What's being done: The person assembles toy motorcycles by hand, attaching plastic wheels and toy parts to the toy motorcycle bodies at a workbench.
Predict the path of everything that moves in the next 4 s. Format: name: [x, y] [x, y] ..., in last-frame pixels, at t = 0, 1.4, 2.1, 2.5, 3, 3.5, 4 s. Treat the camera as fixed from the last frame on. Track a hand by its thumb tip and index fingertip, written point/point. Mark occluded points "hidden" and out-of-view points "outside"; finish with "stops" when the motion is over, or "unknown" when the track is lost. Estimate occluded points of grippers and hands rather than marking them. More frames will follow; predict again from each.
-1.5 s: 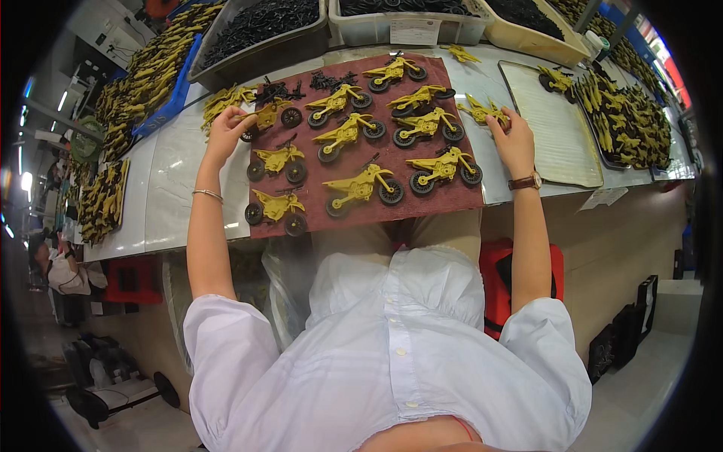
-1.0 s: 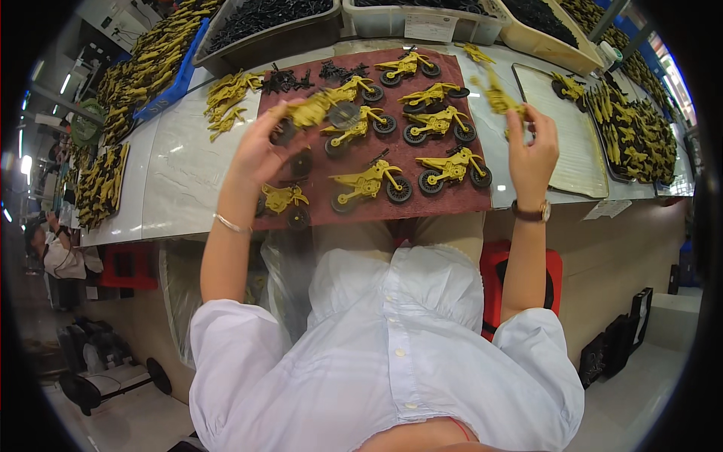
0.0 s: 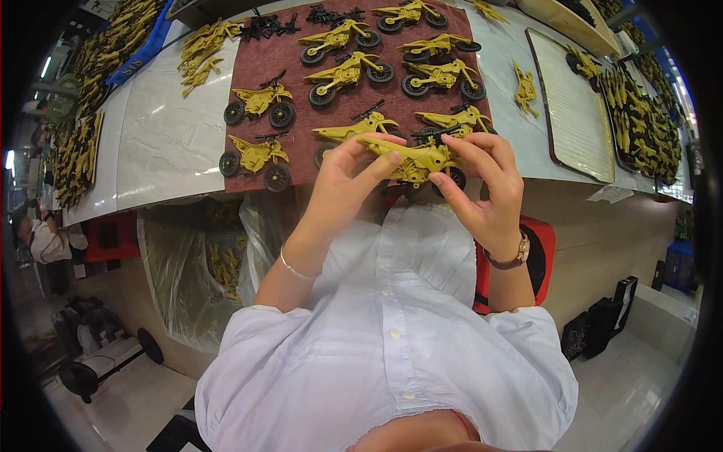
yellow toy motorcycle: [413, 163] [428, 164] [441, 167] [437, 166] [440, 166] [409, 179] [411, 183]
yellow motorcycle body half: [413, 160] [432, 161] [446, 165] [442, 164] [444, 166] [413, 179] [409, 183]
left hand: [392, 157]/[400, 142] [401, 177]/[403, 153] [410, 189]/[404, 155] [409, 184]/[402, 153] [407, 184]/[404, 154] [400, 180]/[403, 154] [390, 182]/[390, 151]
right hand: [441, 181]/[452, 142] [436, 190]/[442, 153] [424, 190]/[431, 161] [426, 189]/[429, 160] [422, 184]/[425, 161] [402, 214]/[412, 169] [424, 202]/[431, 170]

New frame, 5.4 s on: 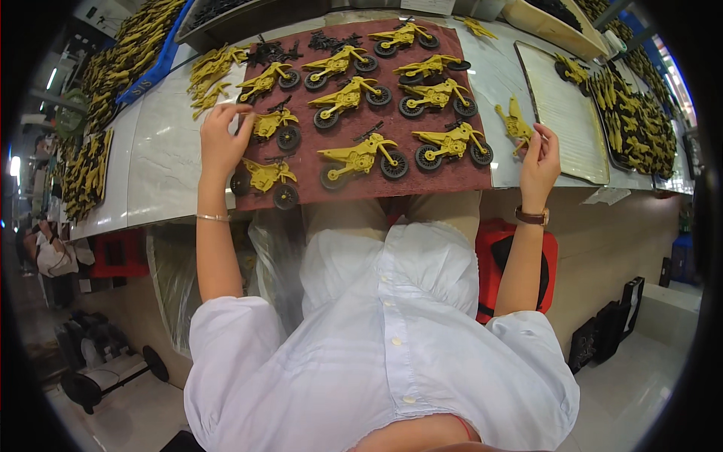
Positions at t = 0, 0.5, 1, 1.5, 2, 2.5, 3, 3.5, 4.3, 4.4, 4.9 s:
yellow toy motorcycle: [271, 125] [271, 127] [271, 117] [364, 145] [394, 183] [292, 189] [300, 218] [288, 218] [371, 216] [378, 211] [393, 220]
yellow motorcycle body half: [515, 124] [507, 131] [509, 119] [420, 140] [461, 134] [514, 129] stops
black toy handlebar: [279, 105] [288, 107] [286, 108] [283, 109] [283, 109] [283, 109] hidden hidden hidden [394, 184] [409, 195]
left hand: [249, 115]/[241, 99] [254, 131]/[244, 122] [251, 105]/[259, 101] [328, 123]/[365, 126] [366, 162]/[395, 162] [270, 189]/[290, 175] [282, 216]/[299, 205] [274, 212]/[289, 201] [347, 204]/[360, 194] [357, 199]/[371, 195] [369, 207]/[382, 201]
right hand: [536, 135]/[533, 128] [515, 142]/[524, 136] [521, 137]/[530, 133] [447, 154]/[464, 139] [483, 150]/[497, 140] [500, 108]/[511, 102] [299, 108]/[296, 108] [298, 189]/[303, 182] [393, 189]/[390, 182] [402, 186]/[396, 181] [416, 202]/[411, 197]

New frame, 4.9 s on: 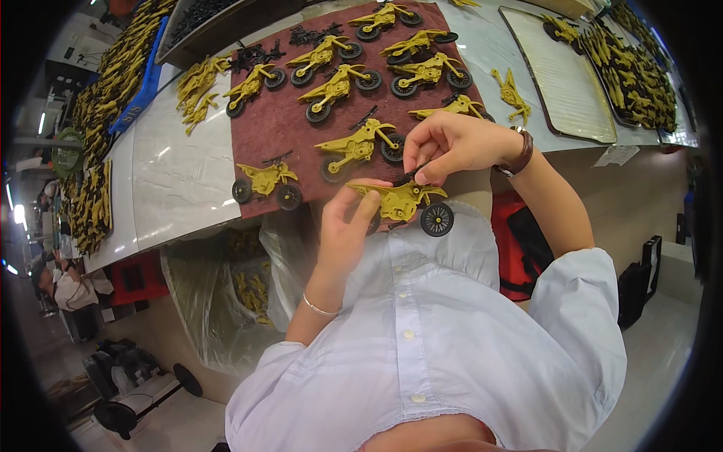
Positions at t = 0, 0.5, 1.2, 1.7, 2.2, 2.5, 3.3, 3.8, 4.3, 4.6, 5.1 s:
yellow toy motorcycle: [399, 203] [404, 198] [394, 205] [401, 197] [402, 194] [403, 192] [403, 192] [406, 196] [408, 199] [415, 200] [418, 201]
yellow motorcycle body half: [512, 96] [512, 96] [512, 96] [512, 96] [506, 93] [513, 96] [413, 173] [406, 191] [406, 196] [413, 198] [416, 200]
black toy handlebar: [411, 175] [420, 166] [409, 174] [418, 164] [414, 161] [414, 158] [423, 153] [417, 164] [421, 172] [427, 173] [440, 176]
left hand: [373, 194]/[385, 186] [376, 187]/[389, 182] [368, 198]/[378, 191] [376, 189]/[387, 184] [356, 183]/[390, 175] [361, 195]/[389, 172] [390, 201]/[388, 175] [394, 205]/[390, 180] [399, 203]/[396, 185] [406, 209]/[402, 186] [408, 210]/[404, 187]
right hand: [420, 182]/[414, 178] [424, 160]/[420, 167] [417, 185]/[409, 172] [455, 150]/[444, 135] [517, 106]/[524, 102] [526, 106]/[531, 104] [449, 184]/[443, 167] [444, 200]/[433, 183] [438, 209]/[431, 192] [445, 195]/[461, 147] [437, 203]/[434, 182]

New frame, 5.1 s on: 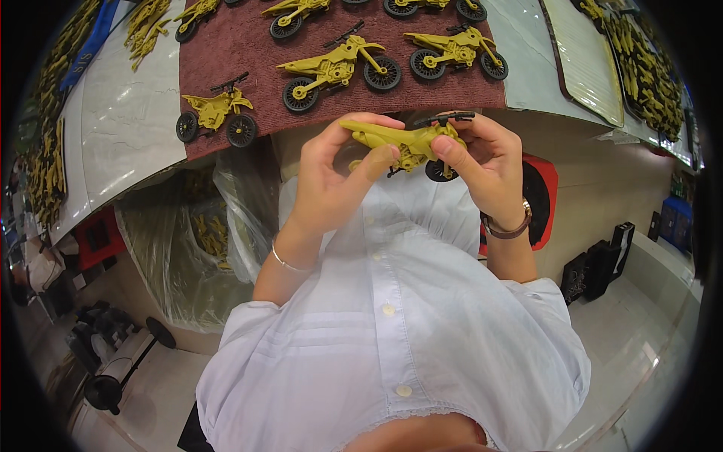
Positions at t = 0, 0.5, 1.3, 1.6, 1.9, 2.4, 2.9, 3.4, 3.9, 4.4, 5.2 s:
yellow toy motorcycle: [411, 145] [411, 115] [427, 134] [442, 144] [446, 147] [426, 159] [405, 160] [405, 154] [390, 106] [270, 34] [224, 38]
yellow motorcycle body half: [408, 142] [414, 111] [432, 131] [452, 143] [455, 147] [435, 161] [405, 160] hidden hidden hidden hidden
yellow motorcycle body half: hidden hidden hidden hidden hidden hidden hidden hidden outside outside [536, 10]
black toy handlebar: [450, 119] [463, 130] hidden hidden hidden hidden hidden hidden hidden hidden hidden
left hand: [398, 155]/[395, 125] [393, 147]/[393, 131] [405, 168]/[401, 140] [417, 175]/[408, 146] [415, 177]/[407, 150] [416, 176]/[414, 145] [392, 158]/[378, 118] [379, 179]/[374, 150] [356, 136]/[359, 111] [256, 66]/[251, 37] [196, 114]/[184, 98]
right hand: [435, 150]/[432, 124] [438, 145]/[440, 117] [433, 157]/[427, 125] [428, 169]/[426, 135] [432, 171]/[434, 136] [407, 185]/[414, 170] [406, 178]/[407, 146] [411, 180]/[412, 130] [403, 133]/[400, 57] outside [530, 21]/[535, 12]

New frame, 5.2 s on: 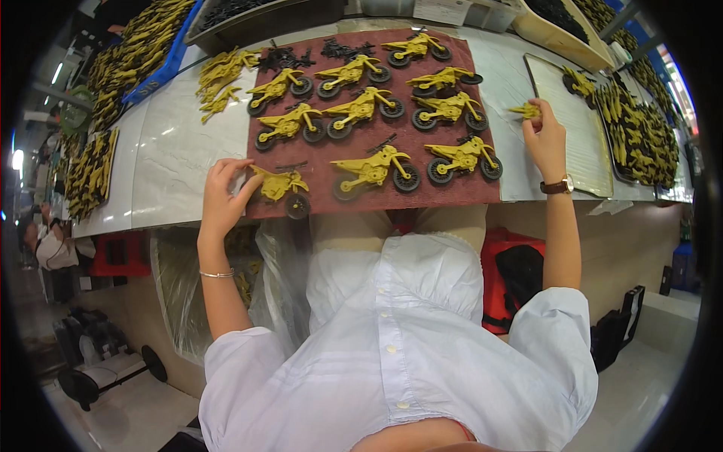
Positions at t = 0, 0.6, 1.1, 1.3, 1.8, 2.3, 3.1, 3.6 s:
yellow toy motorcycle: [278, 186] [273, 192] [275, 188] [252, 198] [351, 202] [369, 206] [395, 208] [396, 205]
yellow motorcycle body half: [526, 111] [509, 118] [466, 113] [432, 135] [350, 194] [363, 204] [385, 210] [386, 208]
left hand: [258, 181]/[249, 165] [248, 176]/[260, 170] [247, 175]/[266, 170] [229, 183]/[244, 181] [311, 173]/[341, 174] [327, 171]/[369, 175] [383, 204]/[384, 185] [384, 205]/[386, 189]
right hand: [525, 119]/[529, 109] [523, 128]/[523, 116] [492, 138]/[498, 123] [464, 153]/[469, 136] [408, 199]/[405, 176] [412, 209]/[406, 191] [418, 211]/[421, 167] [419, 213]/[423, 182]

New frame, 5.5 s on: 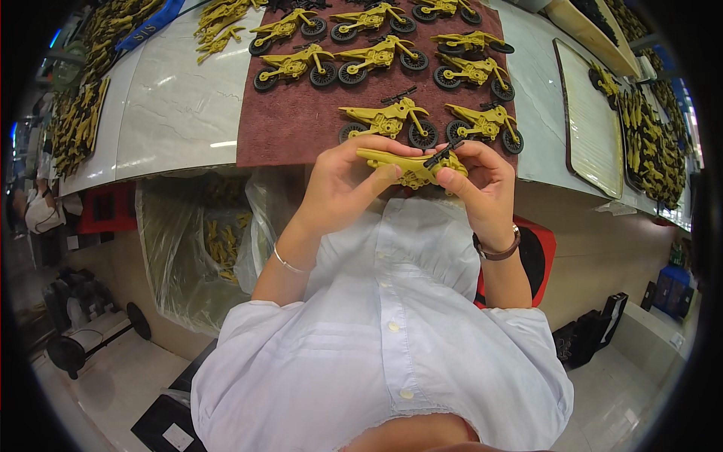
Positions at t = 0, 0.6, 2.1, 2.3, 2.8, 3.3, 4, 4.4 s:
yellow toy motorcycle: [413, 171] [414, 173] [437, 162] [437, 162] [441, 160] [438, 161] [444, 161] [444, 161]
yellow motorcycle body half: [411, 171] [412, 174] [443, 158] [442, 157] [447, 157] [443, 157] [449, 159] [449, 159]
left hand: [397, 173]/[407, 151] [400, 176]/[406, 155] [417, 186]/[417, 164] [416, 187]/[416, 163] [414, 181]/[417, 165] [410, 180]/[414, 165] [413, 184]/[413, 166] [414, 184]/[415, 168]
right hand: [440, 180]/[445, 150] [453, 161]/[448, 146] [437, 179]/[440, 151] [434, 180]/[438, 154] [441, 175]/[441, 152] stops

